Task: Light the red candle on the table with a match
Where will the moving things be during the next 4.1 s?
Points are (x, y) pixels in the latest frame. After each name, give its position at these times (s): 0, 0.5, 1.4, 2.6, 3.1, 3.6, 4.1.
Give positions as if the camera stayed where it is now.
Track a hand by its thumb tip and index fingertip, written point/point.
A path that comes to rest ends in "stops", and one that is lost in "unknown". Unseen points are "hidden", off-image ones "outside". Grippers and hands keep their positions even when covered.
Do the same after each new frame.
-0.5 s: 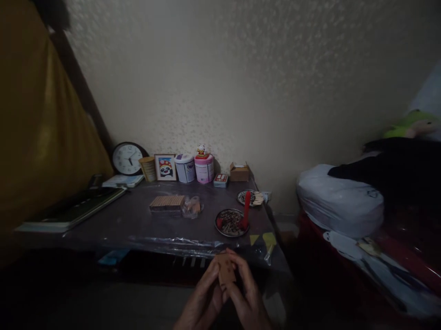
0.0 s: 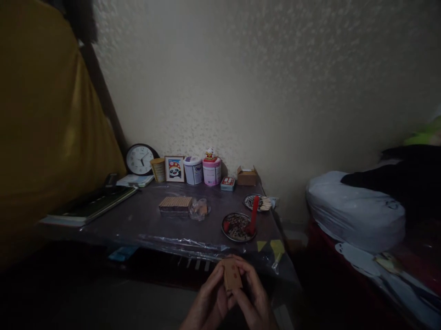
small brown matchbox: (232, 275) (232, 275) (234, 274) (231, 291) (229, 295) (230, 298) (230, 300)
left hand: (224, 268)/(234, 258) (225, 270)/(232, 262) (227, 268)/(235, 258) (229, 275)/(242, 276) (229, 279)/(237, 278) (229, 280)/(240, 282) (232, 278)/(241, 291)
right hand: (235, 285)/(233, 262) (236, 283)/(234, 261) (238, 279)/(236, 259) (242, 273)/(242, 276) (239, 285)/(232, 287) (241, 286)/(237, 293) (241, 288)/(238, 296)

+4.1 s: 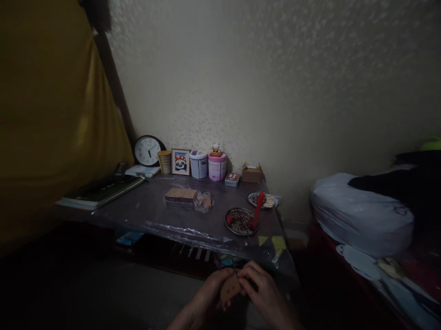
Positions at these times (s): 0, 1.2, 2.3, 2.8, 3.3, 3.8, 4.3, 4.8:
small brown matchbox: (231, 288) (231, 285) (230, 275) (232, 280) stops
wooden matchstick: hidden (239, 275) (245, 262) (240, 267) (242, 269) (240, 268) (240, 267) (245, 260)
left hand: (234, 268)/(242, 280) (236, 268)/(240, 265) (231, 262)/(232, 251) (234, 264)/(236, 254) stops
right hand: (242, 277)/(239, 285) (245, 274)/(244, 285) (252, 263)/(247, 264) (251, 270)/(241, 268) (253, 272)/(242, 269) (252, 272)/(241, 270) (252, 272)/(242, 269) (252, 267)/(243, 261)

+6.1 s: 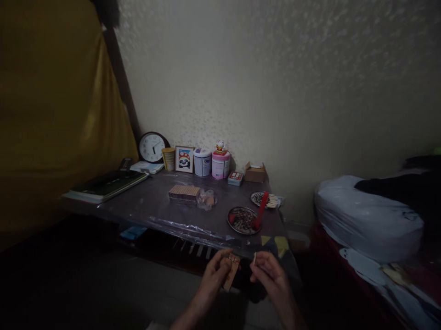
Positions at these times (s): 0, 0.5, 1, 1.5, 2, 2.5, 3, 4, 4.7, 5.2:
small brown matchbox: (231, 273) (230, 273) (230, 271) (230, 272) (229, 272) (230, 273) (237, 267) (240, 265) stops
wooden matchstick: (255, 259) (251, 268) (240, 268) (239, 269) (239, 271) (241, 275) (250, 269) (252, 268) stops
left hand: (233, 259)/(234, 252) (234, 259)/(234, 254) (231, 258)/(231, 252) (231, 259)/(231, 251) (230, 258)/(230, 254) (231, 257)/(229, 264) (235, 259)/(237, 259) (238, 266)/(238, 259) (239, 269)/(240, 262) (240, 273)/(241, 264)
right hand: (252, 263)/(254, 261) (249, 265)/(246, 267) (233, 286)/(238, 258) (231, 286)/(236, 258) (232, 286)/(236, 259) (233, 287)/(236, 263) (241, 276)/(244, 257) (245, 270)/(247, 255) (247, 269)/(248, 254) (247, 267)/(248, 254)

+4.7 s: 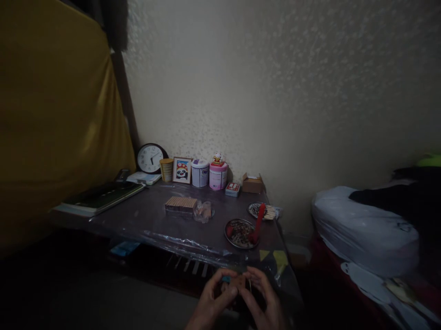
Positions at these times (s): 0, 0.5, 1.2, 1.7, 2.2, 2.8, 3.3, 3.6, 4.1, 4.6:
wooden matchstick: (250, 286) (251, 285) (256, 277) (257, 274) (252, 278) (252, 278) (249, 279) (247, 278) stops
left hand: (236, 287)/(237, 279) (237, 292)/(238, 282) (231, 285)/(233, 275) (234, 288)/(234, 279) (236, 289)/(237, 280) (236, 292)/(237, 281) (235, 288)/(237, 280) (233, 285)/(234, 276) (232, 281)/(233, 274) (230, 277)/(231, 273)
right hand: (244, 287)/(245, 271) (244, 285)/(246, 270) (253, 279)/(251, 271) (255, 276)/(253, 275) (255, 277)/(252, 276) (256, 277)/(253, 277) (254, 283)/(249, 282) (252, 286)/(246, 282) stops

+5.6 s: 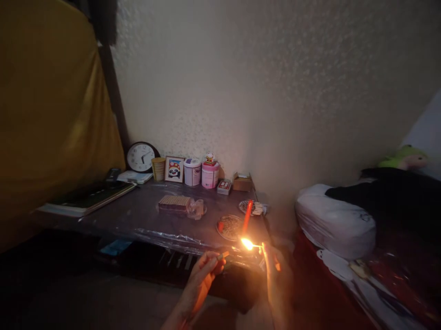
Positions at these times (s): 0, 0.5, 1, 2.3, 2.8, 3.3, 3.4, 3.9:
wooden matchstick: (255, 246) (263, 233) (265, 223) (260, 202) stops
right hand: (267, 247)/(262, 248) (271, 237)/(270, 237) (273, 229)/(273, 228) (266, 205)/(266, 206) stops

